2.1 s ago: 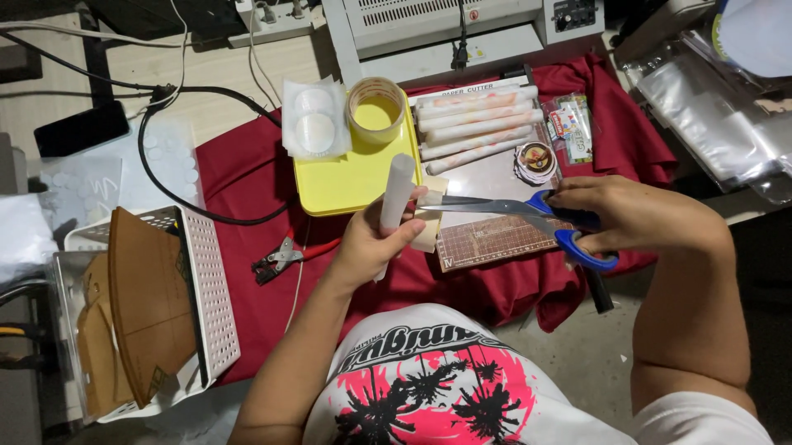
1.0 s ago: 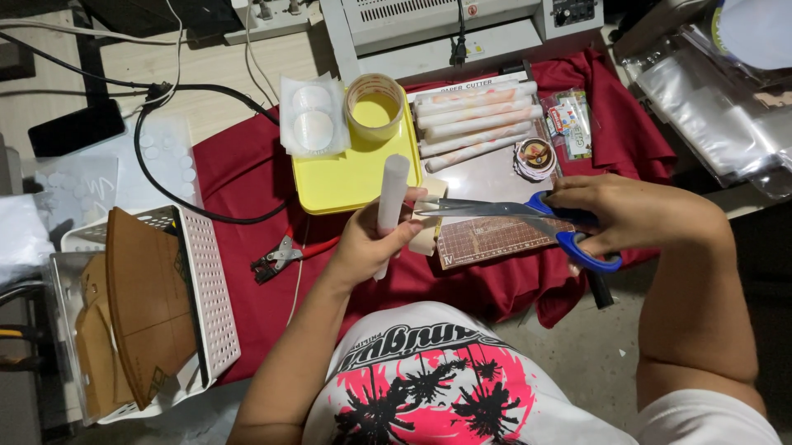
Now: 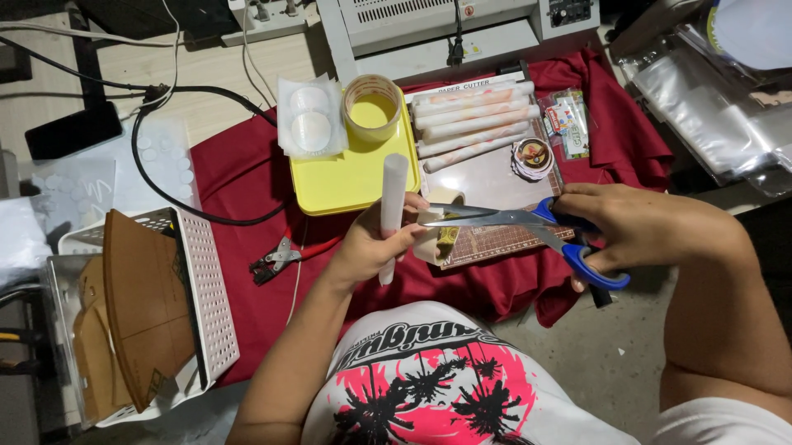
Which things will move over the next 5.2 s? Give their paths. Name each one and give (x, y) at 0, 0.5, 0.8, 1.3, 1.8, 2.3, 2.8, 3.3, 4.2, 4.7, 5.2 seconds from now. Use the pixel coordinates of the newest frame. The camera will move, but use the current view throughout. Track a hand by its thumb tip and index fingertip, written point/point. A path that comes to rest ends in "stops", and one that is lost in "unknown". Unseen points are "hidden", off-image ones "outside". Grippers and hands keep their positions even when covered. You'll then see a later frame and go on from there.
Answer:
rolled white paper tube: (391, 218) (385, 214) (393, 213) (390, 214) (392, 215) (393, 216) (395, 216) (394, 215) (458, 239) (464, 241) (435, 217)
blue-handled scissors: (522, 219) (526, 212) (513, 208) (509, 207) (511, 208) (511, 210) (512, 208) (512, 209) (518, 200) (526, 204) (486, 208)
beige masking tape roll: (438, 230) (433, 228) (434, 224) (432, 224) (432, 223) (434, 222) (437, 227) (434, 223) (447, 203) (451, 213) (451, 213)
left hand: (418, 234)/(424, 206) (414, 226)/(415, 202) (421, 228)/(424, 194) (419, 226)/(420, 195) (420, 226)/(421, 195) (422, 227)/(424, 199) (423, 229)/(426, 201) (421, 227)/(424, 196) (460, 241)/(496, 217) (477, 241)/(500, 228) (461, 221)/(461, 190)
right hand: (575, 270)/(546, 201) (581, 269)/(560, 196) (566, 264)/(544, 197) (563, 251)/(537, 201) (563, 247)/(542, 206) (566, 243)/(539, 198) (555, 262)/(536, 198) (562, 248)/(541, 205) (534, 229)/(537, 205) (540, 231)/(541, 204) (478, 198)/(478, 180)

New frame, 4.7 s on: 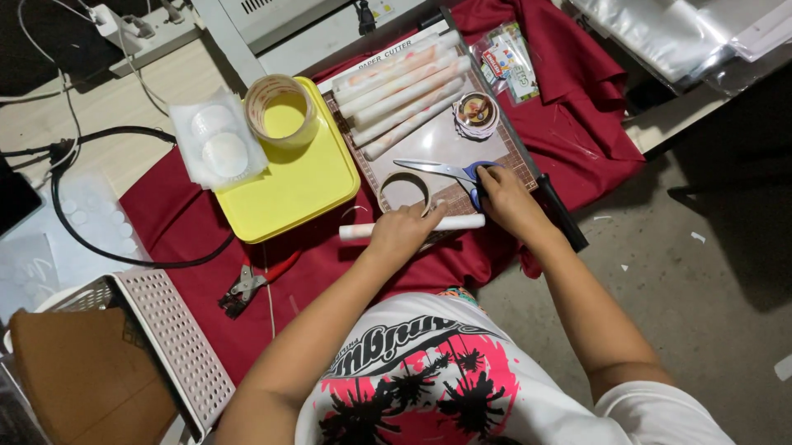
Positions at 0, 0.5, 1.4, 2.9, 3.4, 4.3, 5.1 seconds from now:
rolled white paper tube: (412, 227) (366, 218) (268, 231) (273, 232) (288, 230) (318, 240) (348, 215)
blue-handled scissors: (460, 174) (444, 181) stops
left hand: (425, 224)/(443, 205) (391, 215)/(385, 182) (231, 212)/(274, 208) (243, 223)/(284, 220) (245, 221)/(281, 195) (316, 249)/(329, 215) (345, 238)/(344, 209)
right hand: (486, 195)/(480, 168) (401, 188)/(396, 168) (304, 237)/(310, 235) (288, 244)/(300, 225) (300, 248)/(291, 237) (340, 238)/(318, 240) (377, 230)/(363, 220)

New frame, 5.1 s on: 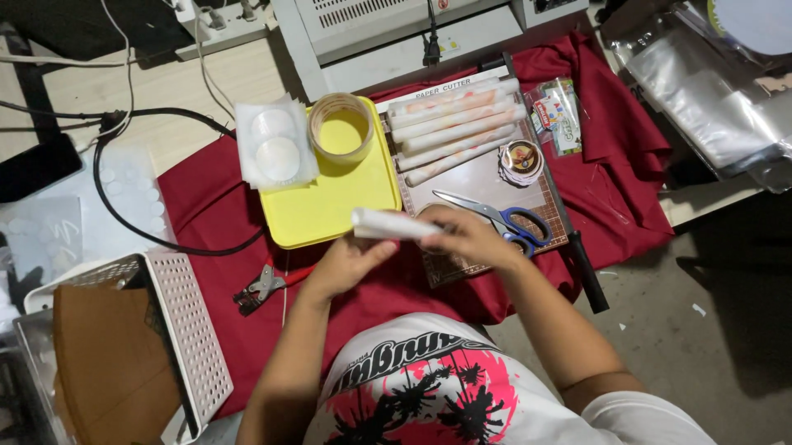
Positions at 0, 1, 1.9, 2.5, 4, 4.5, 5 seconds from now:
rolled white paper tube: (398, 226) (454, 129) hidden hidden hidden hidden hidden
translucent sheet with round printed designs: hidden hidden hidden (98, 205) (160, 186) (206, 200) (319, 191)
left hand: (392, 249)/(395, 219) (382, 206)/(378, 193) (236, 198)/(217, 189) (165, 201)/(132, 189) (137, 207)/(144, 194) (246, 245)/(241, 222) (311, 258)/(314, 239)
right hand: (424, 247)/(410, 233) (457, 156)/(462, 118) (299, 228)/(288, 214) (240, 239)/(232, 235) (241, 236)/(236, 230) (297, 236)/(290, 237) (380, 228)/(370, 222)

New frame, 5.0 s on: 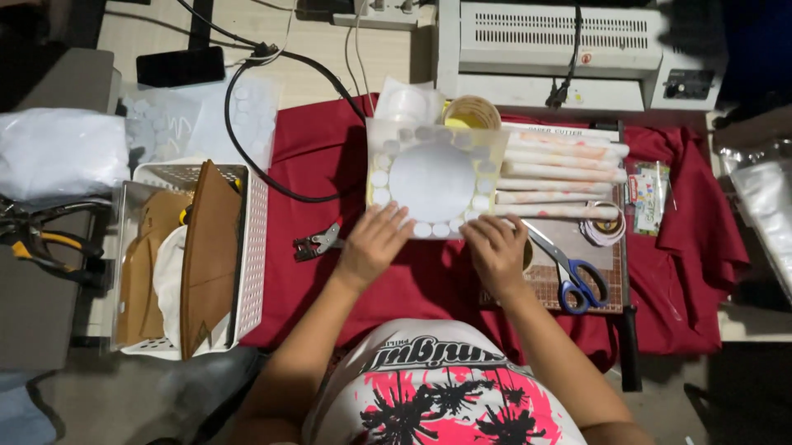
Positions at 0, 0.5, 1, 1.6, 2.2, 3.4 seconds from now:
translucent sheet with round printed designs: (433, 180) (430, 163) (433, 165) (430, 170) (429, 170) (434, 162)
left hand: (400, 236)/(410, 220) (390, 193)/(387, 190) (411, 204)/(412, 198) (411, 214)/(424, 202) (412, 212)/(425, 195) (414, 213)/(417, 191)
right hand: (470, 234)/(466, 225) (468, 208)/(462, 195) (447, 217)/(440, 200) (446, 214)/(437, 203) (439, 218)/(442, 202) (460, 213)/(452, 192)

